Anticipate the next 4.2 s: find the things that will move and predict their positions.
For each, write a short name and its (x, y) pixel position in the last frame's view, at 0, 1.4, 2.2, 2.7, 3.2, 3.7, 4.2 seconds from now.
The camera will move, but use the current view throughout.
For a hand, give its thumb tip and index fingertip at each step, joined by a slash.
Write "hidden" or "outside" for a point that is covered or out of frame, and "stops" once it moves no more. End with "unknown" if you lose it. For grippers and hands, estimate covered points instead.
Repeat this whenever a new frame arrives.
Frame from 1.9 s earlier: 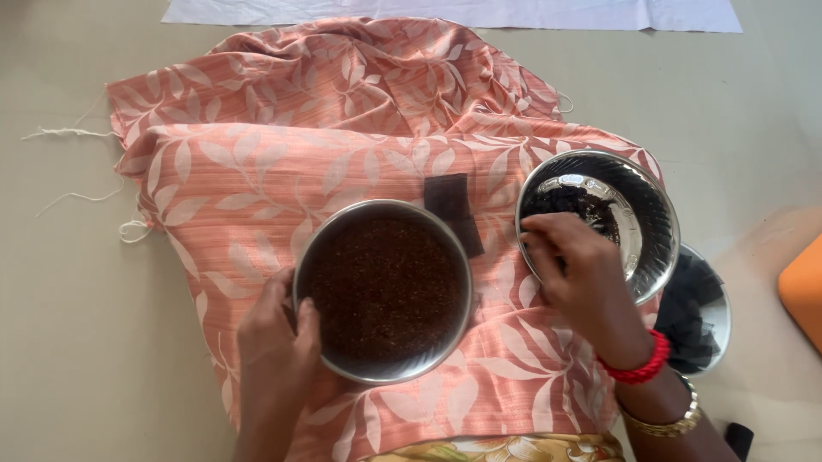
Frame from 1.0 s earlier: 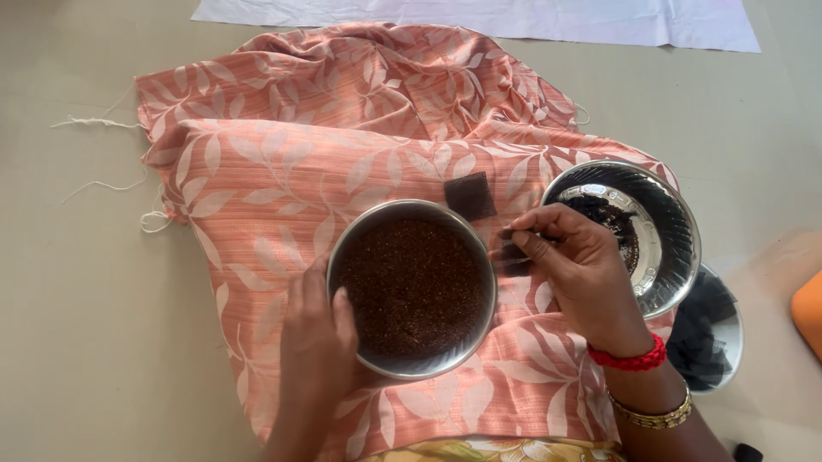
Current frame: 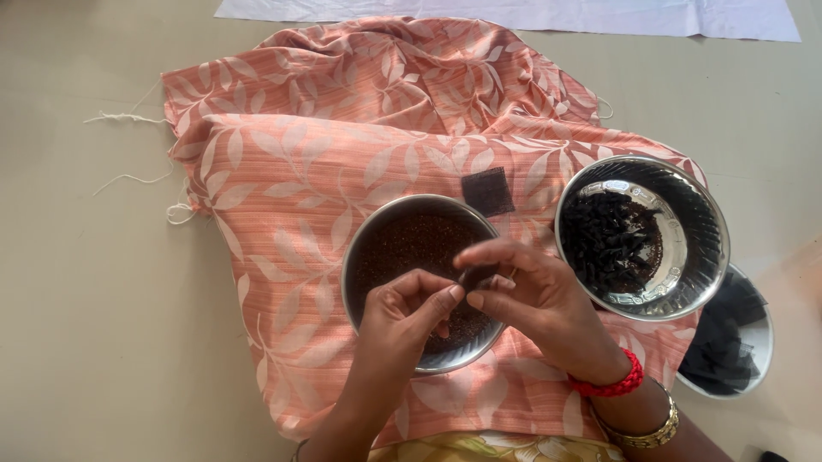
black mesh fabric square: (473, 278) (465, 277) (466, 280) (473, 272) (469, 261) (469, 289) (455, 284)
left hand: (457, 291)/(462, 297) (449, 281)/(453, 288) (450, 282)/(455, 286) (457, 291)/(453, 280) (466, 295)/(458, 274) (459, 289)/(467, 275) (433, 294)/(443, 276)
right hand: (480, 301)/(467, 255) (483, 292)/(473, 259) (483, 300)/(477, 273) (492, 280)/(488, 261) (491, 280)/(489, 245) (479, 313)/(475, 261) (475, 293)/(469, 266)

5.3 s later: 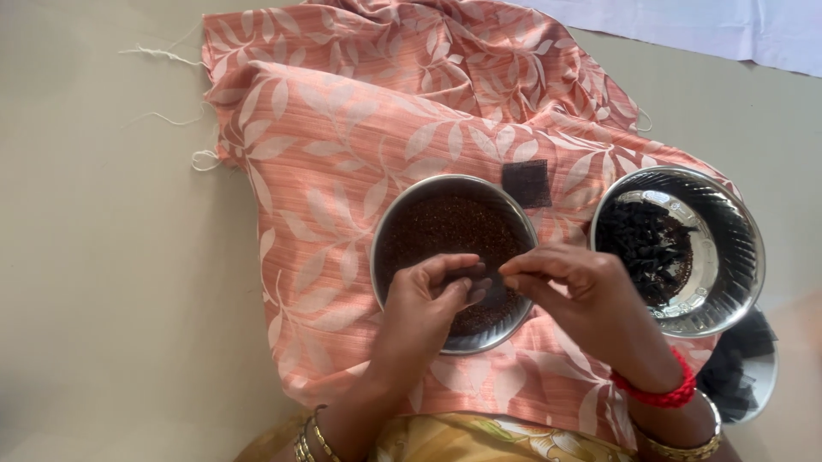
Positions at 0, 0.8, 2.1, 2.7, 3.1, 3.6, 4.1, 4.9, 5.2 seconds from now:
black mesh fabric square: (480, 285) (483, 285) (486, 288) (490, 283) (493, 284) (497, 290) (498, 287) (510, 296) (505, 293)
left hand: (468, 279)/(483, 260) (472, 282)/(486, 262) (482, 296)/(489, 259) (485, 288)/(495, 263) (483, 289)/(488, 284) (484, 299)/(487, 286) (496, 292)/(491, 270) (498, 295)/(502, 284) (494, 295)/(495, 287)
right hand: (517, 281)/(509, 269) (525, 284)/(519, 270) (499, 301)/(494, 284) (504, 288)/(501, 277) (511, 285)/(511, 263) (507, 298)/(501, 284) (506, 298)/(495, 280) (519, 296)/(505, 285) (515, 301)/(497, 287)

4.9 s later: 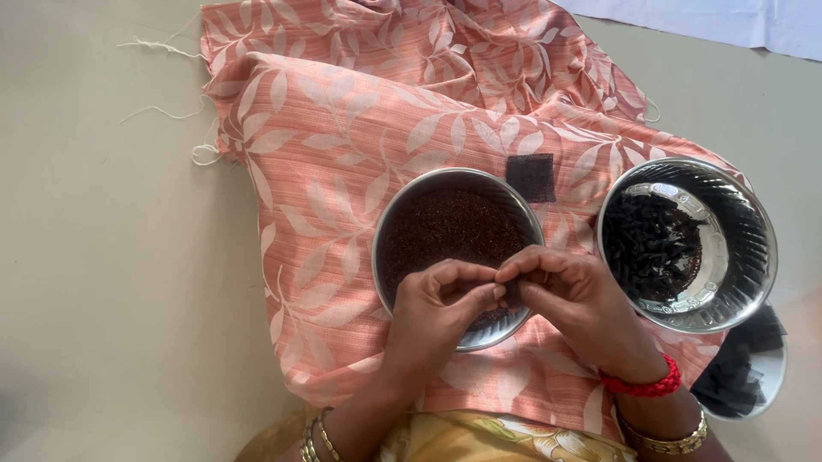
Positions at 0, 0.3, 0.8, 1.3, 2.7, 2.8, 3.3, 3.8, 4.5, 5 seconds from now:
black mesh fabric square: (509, 291) (504, 289) (509, 284) (501, 285) (531, 309) (527, 311) (481, 300) (486, 301) (494, 308) (512, 293)
left hand: (496, 291)/(500, 279) (493, 290)/(494, 282) (502, 300)/(503, 279) (503, 299)/(498, 292) (514, 318)/(511, 314) (512, 324)/(506, 314) (489, 302)/(483, 296) (482, 294)/(476, 286) (488, 298)/(486, 294) (502, 306)/(508, 296)
right hand: (518, 291)/(503, 280) (514, 297)/(495, 283) (524, 281)/(516, 277) (512, 295)/(504, 284) (534, 292)/(529, 278) (527, 292)/(517, 277) (512, 322)/(480, 274) (501, 312)/(497, 286) (506, 319)/(502, 304) (528, 288)/(518, 288)

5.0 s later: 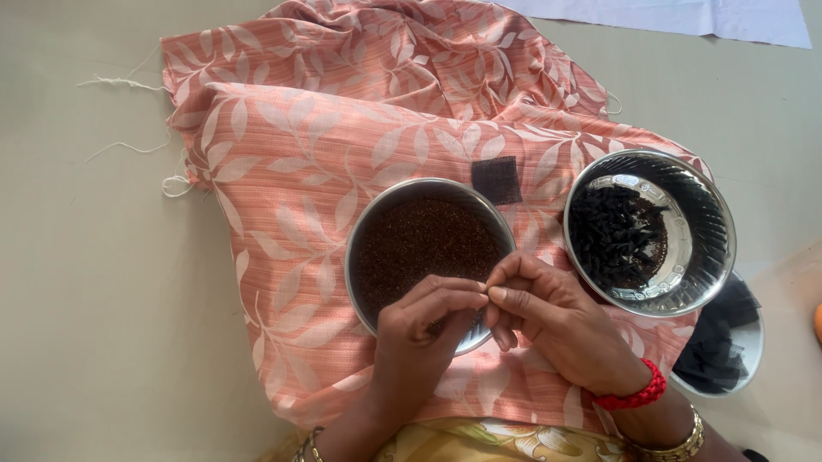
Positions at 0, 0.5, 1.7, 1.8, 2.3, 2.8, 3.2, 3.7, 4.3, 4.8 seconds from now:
steel bowl of brown seeds: (430, 267) (430, 267) (430, 267) (430, 267) (430, 267) (430, 267) (430, 267) (361, 260) (368, 264) (431, 274)
black mesh fabric square: (485, 298) (485, 298) (472, 305) (472, 305) (467, 303) (487, 317) hidden hidden hidden hidden
black mesh fabric square: hidden hidden hidden hidden hidden hidden hidden (497, 287) (498, 280) (492, 264)
left hand: (477, 312)/(481, 301) (477, 314)/(475, 299) (471, 312)/(458, 295) (469, 317)/(461, 301) (468, 315)/(460, 302) (484, 340)/(476, 338) (387, 244)/(361, 200) (287, 254)/(280, 233) (284, 250)/(278, 231) (425, 258)/(393, 207)
right hand: (502, 291)/(492, 292) (499, 289)/(488, 276) (484, 329)/(471, 283) (488, 323)/(473, 288) (485, 303)/(479, 259) (494, 317)/(475, 289) (639, 222)/(657, 195) (547, 263)/(539, 246) (517, 277)/(508, 261) (520, 273)/(513, 252)

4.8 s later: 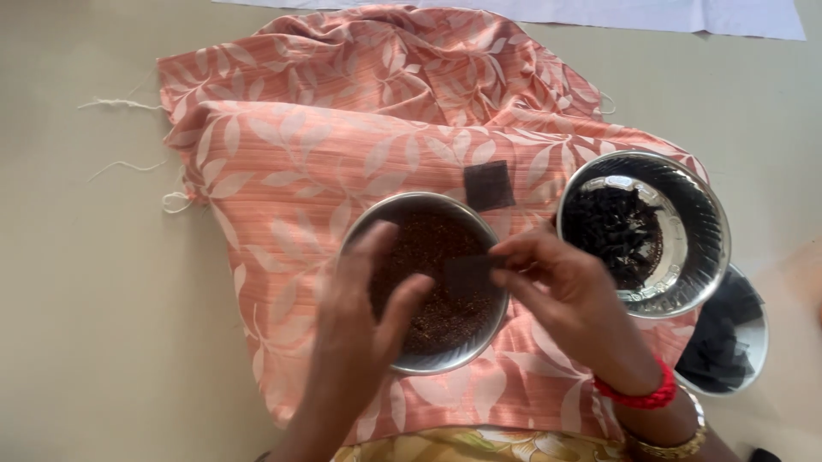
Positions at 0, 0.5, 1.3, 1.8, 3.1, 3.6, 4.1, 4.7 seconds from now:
black mesh fabric square: (471, 275) (436, 284) (440, 302) (410, 296) (436, 309) (437, 304) (430, 296) (436, 297)
left hand: (404, 271)/(369, 223) (429, 288)/(433, 264) (436, 290)/(448, 282) (390, 277)/(401, 270) (430, 295)/(447, 278) (420, 290)/(439, 275) (414, 288)/(430, 268) (424, 289)/(437, 286)
right hand: (501, 282)/(493, 260) (458, 294)/(446, 267) (458, 289)/(450, 287) (450, 301)/(438, 279) (457, 307)/(446, 291) (485, 284)/(475, 266) (445, 324)/(439, 308) (459, 309)/(456, 296)

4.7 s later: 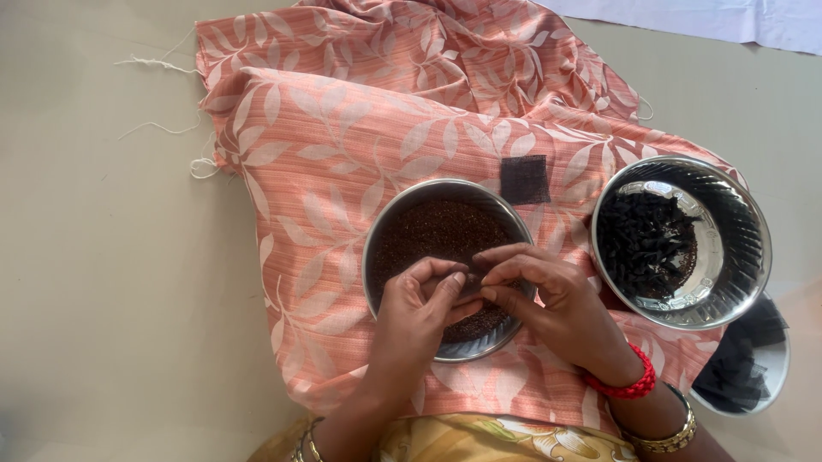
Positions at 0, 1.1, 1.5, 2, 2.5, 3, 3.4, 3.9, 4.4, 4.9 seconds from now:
black mesh fabric square: (471, 282) (477, 274) (483, 282) (480, 292) (483, 282) (492, 290) (488, 291) (479, 299) (487, 298) (490, 300)
left hand: (459, 274)/(471, 273) (482, 289)/(482, 277) (471, 287)/(477, 284) (474, 301)/(471, 284) (484, 300)/(478, 274) (482, 298)/(484, 281) (478, 299)/(482, 285) (475, 300)/(479, 295) (480, 306)/(483, 293) (485, 305)/(481, 285)
right hand: (492, 297)/(490, 285) (499, 276)/(496, 266) (499, 287)/(490, 276) (490, 298)/(486, 275) (498, 289)/(490, 276) (506, 294)/(491, 282) (504, 293)/(494, 283) (492, 310)/(480, 291) (506, 295)/(493, 288) (503, 297)/(490, 288)

